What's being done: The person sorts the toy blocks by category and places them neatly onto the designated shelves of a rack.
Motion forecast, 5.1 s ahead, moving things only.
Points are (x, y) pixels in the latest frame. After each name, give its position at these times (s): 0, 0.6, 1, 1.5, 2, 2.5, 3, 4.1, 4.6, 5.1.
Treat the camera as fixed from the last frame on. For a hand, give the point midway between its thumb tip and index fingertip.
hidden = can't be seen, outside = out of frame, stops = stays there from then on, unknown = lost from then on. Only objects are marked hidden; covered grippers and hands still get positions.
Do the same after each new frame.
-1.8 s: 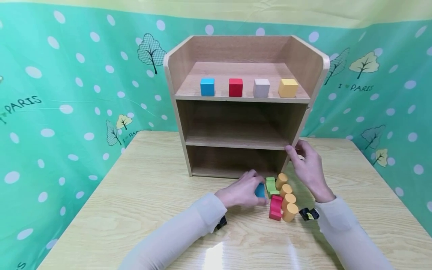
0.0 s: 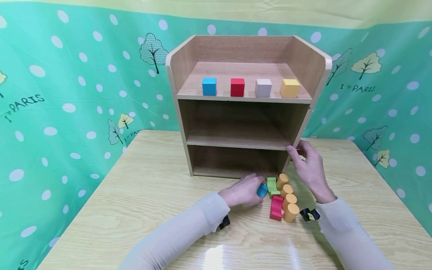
blue arch block: (261, 191) (257, 192) (257, 192) (256, 192) (256, 192) (255, 191) (258, 186) (268, 162) (273, 150) (277, 143)
left hand: (263, 194) (257, 191) (257, 193) (255, 192) (255, 192) (256, 191) (259, 188) (269, 163) (274, 151) (278, 142)

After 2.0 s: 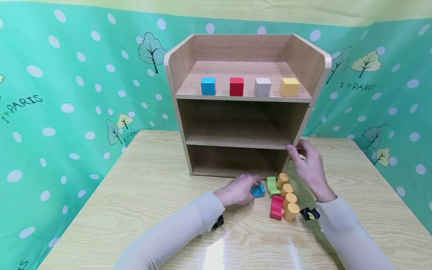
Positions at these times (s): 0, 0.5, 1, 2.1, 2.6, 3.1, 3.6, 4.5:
blue arch block: (256, 191) (255, 191) (257, 186) (267, 161) (272, 150) (276, 143) (279, 140) (284, 139)
left hand: (255, 191) (256, 190) (258, 187) (268, 163) (274, 150) (277, 142) (280, 138) (285, 139)

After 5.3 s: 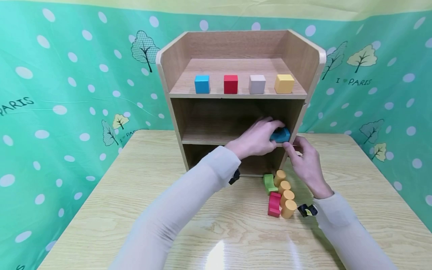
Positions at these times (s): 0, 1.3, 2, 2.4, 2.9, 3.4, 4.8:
left hand: (280, 135) (276, 151) (271, 167) (272, 175) (276, 188) (281, 199) (276, 211)

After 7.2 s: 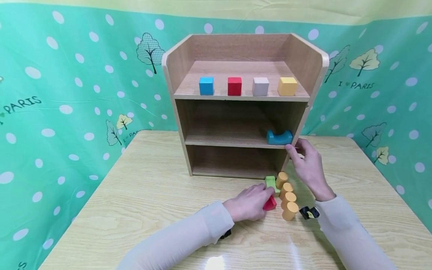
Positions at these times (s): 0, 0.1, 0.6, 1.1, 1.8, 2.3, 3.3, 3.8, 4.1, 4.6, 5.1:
red arch block: (269, 204) (269, 204) (268, 205) (267, 202) (262, 185) (259, 167) (256, 141) (253, 139) stops
left hand: (267, 206) (266, 206) (266, 206) (264, 204) (262, 188) (259, 170) (257, 144) (254, 141) (254, 141) (251, 138) (248, 140)

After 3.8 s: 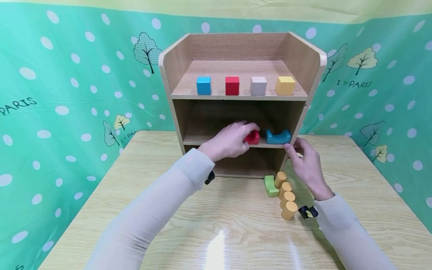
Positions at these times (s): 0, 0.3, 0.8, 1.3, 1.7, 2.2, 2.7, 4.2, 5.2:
left hand: (252, 141) (252, 141) (249, 138) (247, 140) (248, 148) (259, 167) (267, 179) (276, 192) (271, 194)

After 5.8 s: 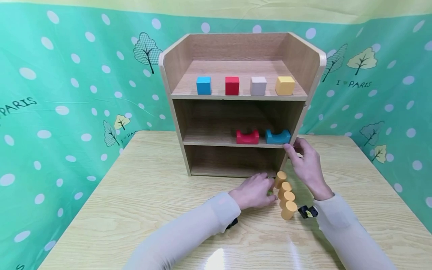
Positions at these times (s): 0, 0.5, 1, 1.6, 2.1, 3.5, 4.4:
green arch block: (271, 189) (270, 187) (270, 186) (267, 188) (267, 189) (247, 187) (230, 167)
left hand: (272, 197) (265, 196) (267, 191) (260, 191) (262, 191) (243, 188) (227, 169)

